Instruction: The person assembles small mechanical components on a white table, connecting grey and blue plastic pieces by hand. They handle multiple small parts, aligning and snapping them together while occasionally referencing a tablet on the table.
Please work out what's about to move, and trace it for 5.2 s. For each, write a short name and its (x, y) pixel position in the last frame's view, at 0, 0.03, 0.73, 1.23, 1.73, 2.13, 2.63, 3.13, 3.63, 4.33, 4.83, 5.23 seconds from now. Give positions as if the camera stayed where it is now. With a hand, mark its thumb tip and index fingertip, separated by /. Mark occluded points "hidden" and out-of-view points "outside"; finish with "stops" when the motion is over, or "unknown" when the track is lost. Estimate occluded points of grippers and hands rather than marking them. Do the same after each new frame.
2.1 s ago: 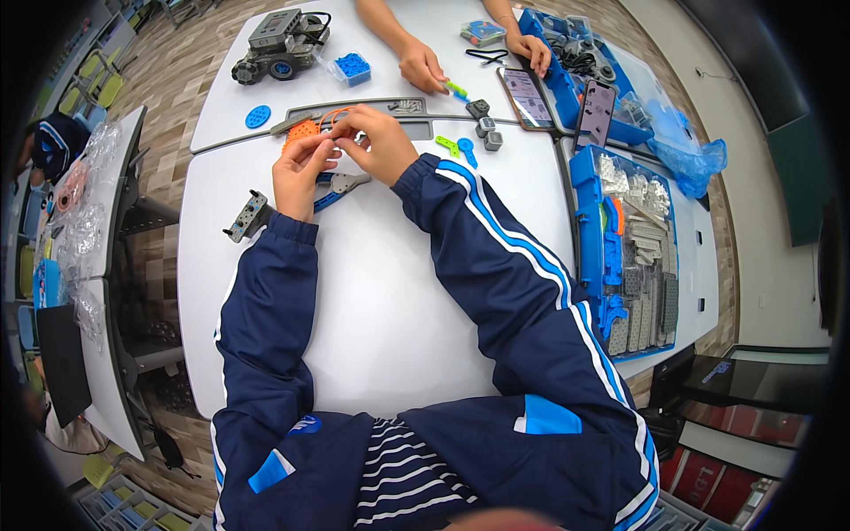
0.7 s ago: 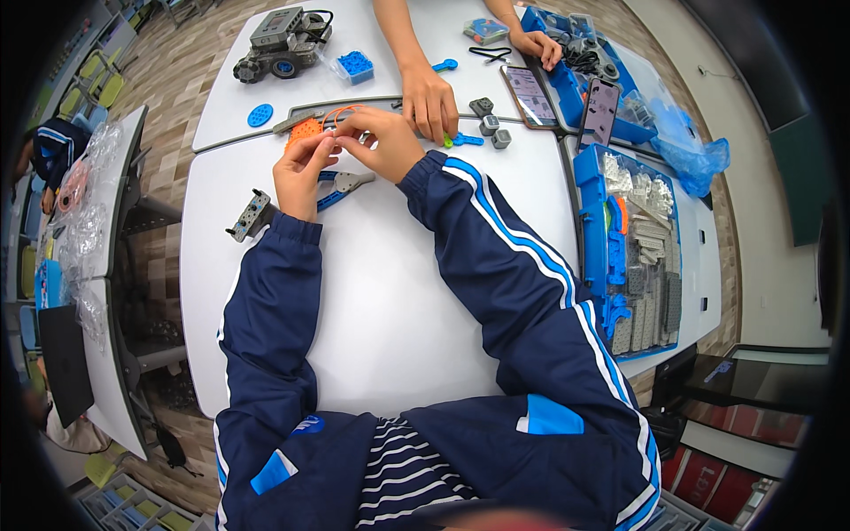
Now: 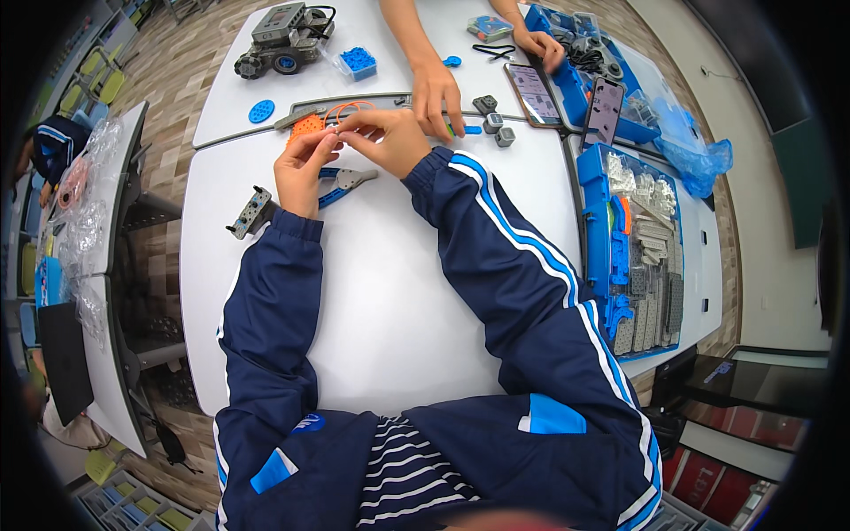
small white plastic connector: (336, 131) (336, 131) (337, 126) (337, 125) (334, 126) (344, 124) hidden hidden hidden (388, 144) stops
left hand: (332, 138)/(333, 130) (331, 138)/(333, 130) (331, 133)/(333, 126) (331, 133)/(333, 126) (329, 133)/(329, 124) (338, 132)/(337, 120) (342, 129)/(345, 119) (343, 130)/(347, 116) (325, 109)/(312, 94) (380, 151)/(379, 134) (380, 153)/(379, 136) (374, 148)/(376, 139)
right hand: (344, 136)/(340, 128) (344, 136)/(340, 128) (347, 132)/(344, 126) (347, 130)/(344, 125) (342, 131)/(341, 124) (405, 77)/(401, 73) (557, 59)/(559, 62) (549, 61)/(551, 63) (386, 128)/(386, 124) (397, 142)/(397, 133) (394, 144)/(394, 134) (392, 147)/(392, 139)

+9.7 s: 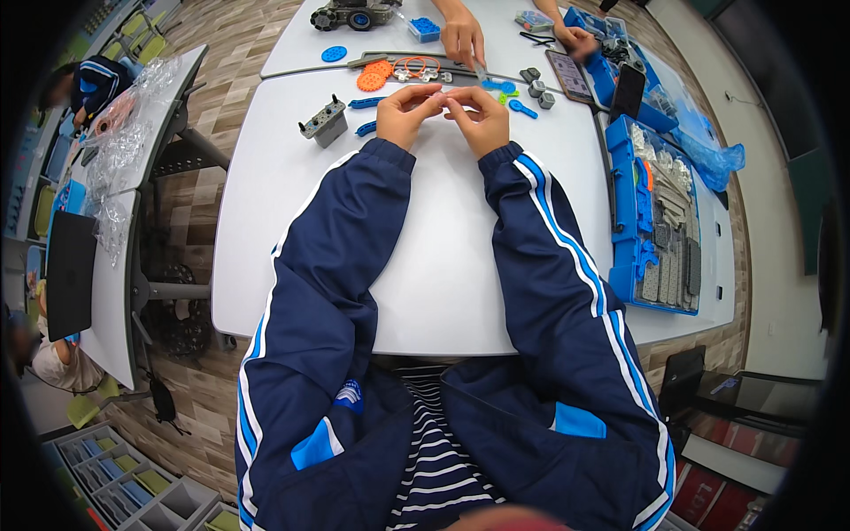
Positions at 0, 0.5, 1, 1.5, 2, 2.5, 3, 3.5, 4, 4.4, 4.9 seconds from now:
small white plastic connector: hidden hidden hidden hidden (445, 91) (443, 94) (446, 93) (448, 145) (463, 173) (462, 165) (468, 156)
small dark grey pin: hidden hidden hidden hidden hidden (445, 97) (454, 91) (453, 138) (475, 154) (465, 159) (466, 157)
left hand: (440, 98)/(439, 86) (439, 98)/(439, 87) (438, 99)/(438, 87) (438, 98)/(437, 87) (437, 98)/(438, 86) (436, 98)/(437, 87) (438, 98)/(438, 85) (443, 148)/(442, 141) (464, 181)/(467, 155) (472, 178)/(457, 161) (472, 167)/(472, 150)
right hand: (449, 102)/(448, 96) (447, 103)/(447, 96) (447, 105)/(446, 96) (447, 104)/(445, 94) (446, 102)/(446, 93) (445, 104)/(444, 92) (457, 95)/(458, 87) (460, 139)/(458, 139) (479, 157)/(479, 157) (473, 162)/(473, 162) (478, 156)/(476, 154)

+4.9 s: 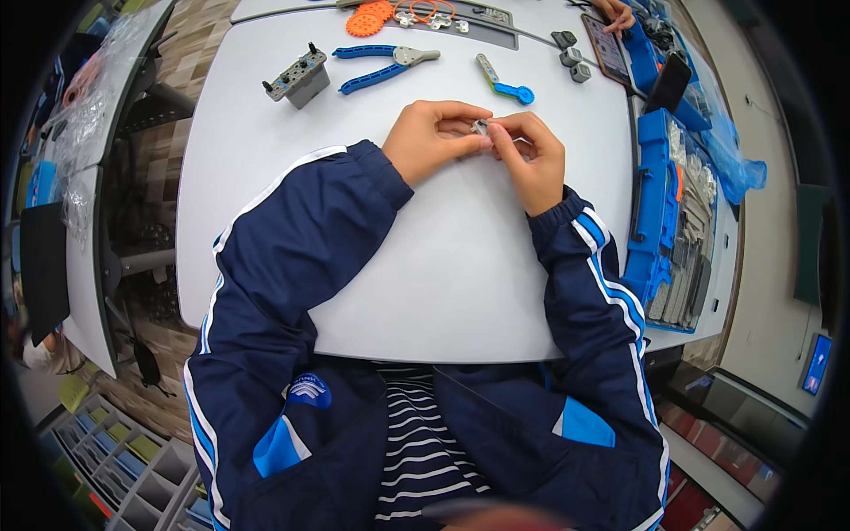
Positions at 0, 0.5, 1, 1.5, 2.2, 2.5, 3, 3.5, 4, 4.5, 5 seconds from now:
left hand: (484, 143)/(486, 120) (478, 135)/(484, 120) (478, 124)/(486, 104) (481, 131)/(489, 107) stops
right hand: (493, 130)/(491, 127) (489, 134)/(491, 132) (496, 132)/(498, 118) (498, 134)/(498, 122) (497, 134)/(500, 117) (497, 134)/(501, 118) (497, 136)/(502, 119) (497, 135)/(500, 121) (499, 135)/(501, 125) (498, 133)/(505, 123) (500, 130)/(508, 118)

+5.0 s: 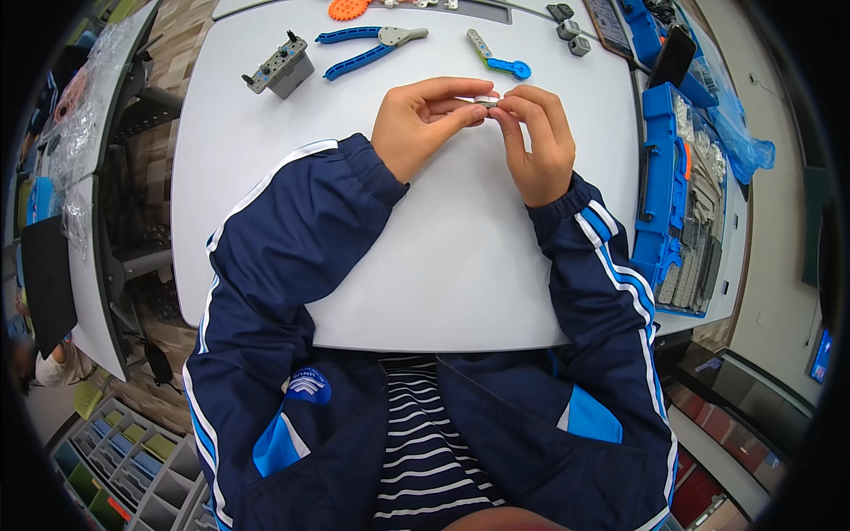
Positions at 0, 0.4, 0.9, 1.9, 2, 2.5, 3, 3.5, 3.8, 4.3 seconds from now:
small white plastic connector: (486, 100) (482, 102) (484, 100) (483, 104) (479, 104) (480, 113) (480, 122) (478, 120) (473, 119) (485, 123)
small dark grey pin: (486, 104) (487, 104) (484, 106) (479, 109) (486, 106) (483, 117) (491, 123) (500, 115) (488, 122) (496, 120)
left hand: (480, 112)/(487, 84) (481, 114)/(486, 86) (480, 116)/(485, 85) (477, 118)/(481, 87) (475, 115)/(480, 89) (462, 120)/(467, 111) (475, 132)/(486, 112) (469, 108)/(492, 112) (473, 121)/(490, 109) (475, 126)/(487, 109)
right hand: (495, 107)/(502, 94) (500, 108)/(496, 95) (499, 111)/(494, 101) (495, 116)/(491, 100) (496, 111)/(496, 98) (493, 124)/(492, 112) (492, 130)/(491, 120) (499, 127)/(502, 111) stops

